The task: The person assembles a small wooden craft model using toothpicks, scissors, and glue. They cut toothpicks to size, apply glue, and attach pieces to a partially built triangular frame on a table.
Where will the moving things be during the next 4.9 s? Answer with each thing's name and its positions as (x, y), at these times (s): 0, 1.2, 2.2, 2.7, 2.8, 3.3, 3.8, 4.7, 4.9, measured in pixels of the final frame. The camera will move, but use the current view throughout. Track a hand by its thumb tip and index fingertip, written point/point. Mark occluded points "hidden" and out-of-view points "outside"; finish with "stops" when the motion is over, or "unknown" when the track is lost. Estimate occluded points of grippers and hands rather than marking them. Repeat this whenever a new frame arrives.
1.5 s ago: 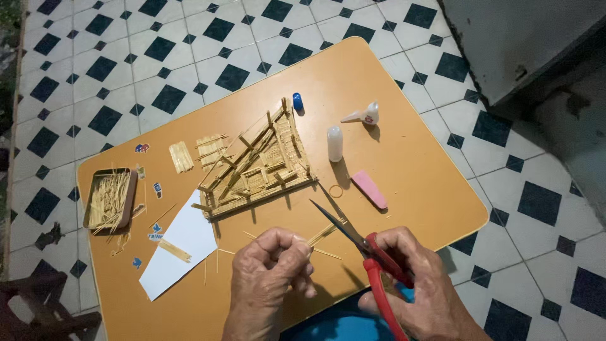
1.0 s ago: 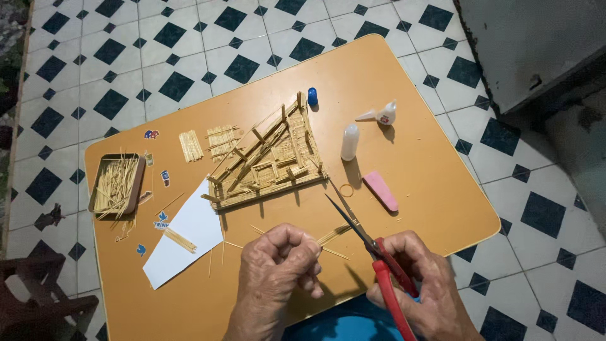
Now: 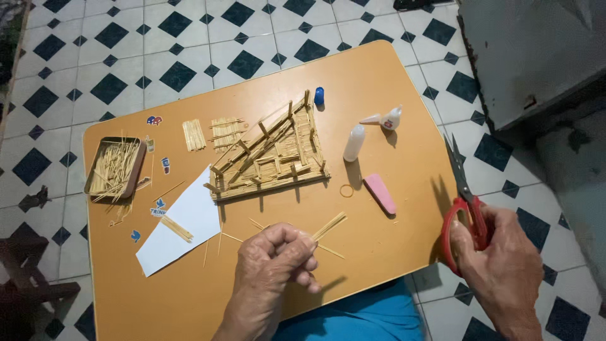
red-handled scissors: (467, 200) (437, 198) (431, 199) stops
small bunch of toothpicks: (327, 228) (278, 228) (251, 230) (254, 235) (254, 235) (229, 255) (204, 267) (184, 251) (177, 247)
left hand: (315, 237)/(312, 249) (271, 245)/(278, 254) (255, 251)/(267, 245) (264, 258)/(279, 235) (269, 257)/(283, 238) (228, 270)/(230, 255) (215, 272)/(216, 271) (192, 254)/(198, 260) (184, 252)/(191, 260)
right hand: (456, 226)/(481, 211) (434, 214)/(446, 213) (248, 243)/(257, 253) (258, 241)/(270, 253) (259, 243)/(268, 255) (235, 260)/(254, 273) (208, 272)/(222, 287) (194, 254)/(203, 272) (183, 255)/(193, 272)

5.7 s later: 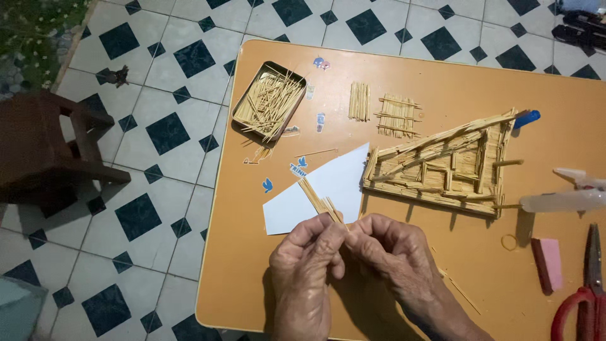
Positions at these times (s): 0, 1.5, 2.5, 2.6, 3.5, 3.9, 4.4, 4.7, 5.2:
small bunch of toothpicks: (335, 214) (313, 185) stops
left hand: (338, 224)/(340, 222) (313, 201)/(319, 185) (317, 200)/(324, 185) (320, 201)/(324, 186) (314, 201)/(321, 186) (313, 200)/(322, 187) (309, 206)/(323, 186) (307, 204)/(323, 183) (315, 202)/(322, 191)
right hand: (350, 235)/(354, 255) (331, 204)/(345, 221) (333, 201)/(347, 222) (334, 201)/(346, 221) (329, 204)/(343, 221) (338, 207)/(334, 206) (329, 213)/(319, 195) (329, 211)/(320, 192) (331, 215)/(325, 199)

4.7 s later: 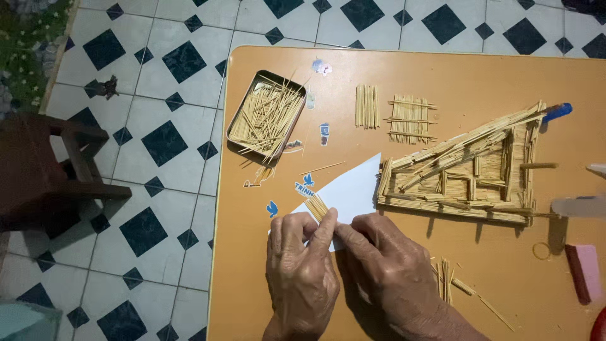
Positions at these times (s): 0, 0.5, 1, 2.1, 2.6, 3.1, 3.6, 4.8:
small bunch of toothpicks: (319, 207) (320, 208) (320, 207) (318, 204) (317, 204) (319, 205) (320, 207) (326, 220)
left hand: (316, 230)/(333, 207) (326, 227)/(332, 217) (321, 222)/(330, 216) (325, 230)/(332, 212) (320, 231)/(332, 212) (324, 231)/(333, 213) (312, 240)/(332, 215) (293, 221)/(300, 200)
right hand: (342, 240)/(330, 220) (344, 241)/(336, 226) (343, 240)/(333, 227) (343, 236)/(336, 222) (350, 237)/(341, 221) (343, 241)/(335, 225) (349, 252)/(343, 229) (342, 258)/(347, 262)

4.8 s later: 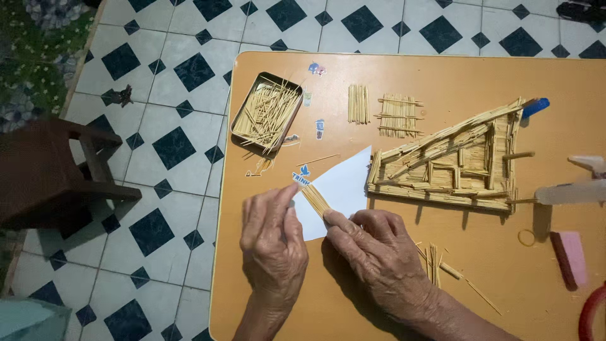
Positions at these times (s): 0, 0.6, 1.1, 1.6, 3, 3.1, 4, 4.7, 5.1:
left hand: (287, 202)/(293, 183) (293, 196)/(307, 181) (308, 213)/(308, 181) (304, 211)/(307, 183) (306, 211)/(304, 186) (306, 212)/(304, 187) (299, 213)/(298, 184) (300, 231)/(312, 201) (310, 226)/(325, 202)
right hand: (330, 234)/(335, 238) (334, 229)/(331, 236) (332, 224)/(328, 225) (331, 215)/(327, 217) (325, 220)/(323, 207) (325, 221)/(322, 207) (340, 214)/(328, 210) (324, 227)/(315, 215) (332, 224)/(318, 215)

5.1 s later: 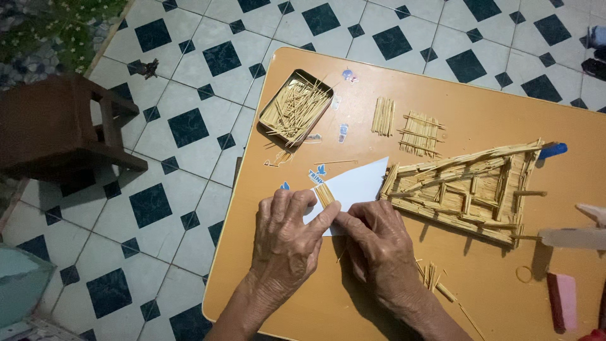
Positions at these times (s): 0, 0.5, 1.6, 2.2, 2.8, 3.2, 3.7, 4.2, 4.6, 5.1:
left hand: (319, 225)/(338, 204) (307, 228)/(331, 204) (304, 224)/(329, 205) (308, 228)/(329, 211) (310, 215)/(309, 179) (313, 218)/(314, 179) (320, 220)/(314, 179) (327, 216)/(316, 179) (327, 216)/(314, 178) (311, 215)/(311, 179)
right hand: (343, 226)/(331, 215) (338, 228)/(328, 212) (342, 233)/(342, 223) (351, 229)/(344, 222) (361, 240)/(351, 228) (357, 245)/(346, 235) (365, 239)/(354, 228) (361, 233)/(353, 218) (360, 235)/(353, 221) (365, 236)/(356, 223)

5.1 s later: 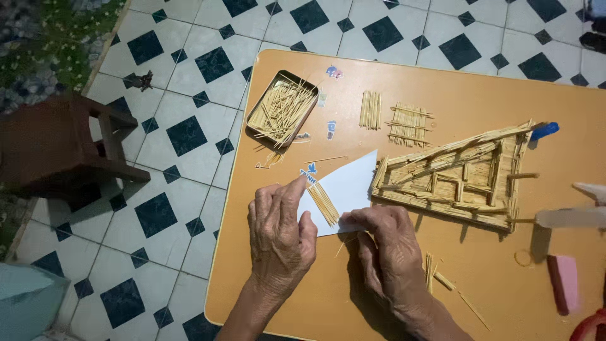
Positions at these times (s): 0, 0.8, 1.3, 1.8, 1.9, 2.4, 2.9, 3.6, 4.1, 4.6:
small bunch of toothpicks: (323, 203) (326, 215) (326, 215) (326, 215) (326, 215) (326, 208) stops
left hand: (305, 214)/(301, 178) (339, 284)/(345, 257) (427, 337)/(456, 322) (359, 289)/(370, 268) (327, 260)/(335, 243) (316, 241)/(329, 228) (311, 239)/(321, 226) (308, 241)/(307, 221) (312, 240)/(312, 222) (316, 251)/(320, 237)
right hand: (357, 231)/(346, 219) (424, 261)/(413, 245) (470, 279)/(456, 272) (502, 293)/(498, 277) (486, 281)/(472, 276) (356, 240)/(338, 226) (359, 239)/(342, 225) (461, 261)/(455, 243) (452, 249)/(447, 239) (420, 247)/(427, 236)

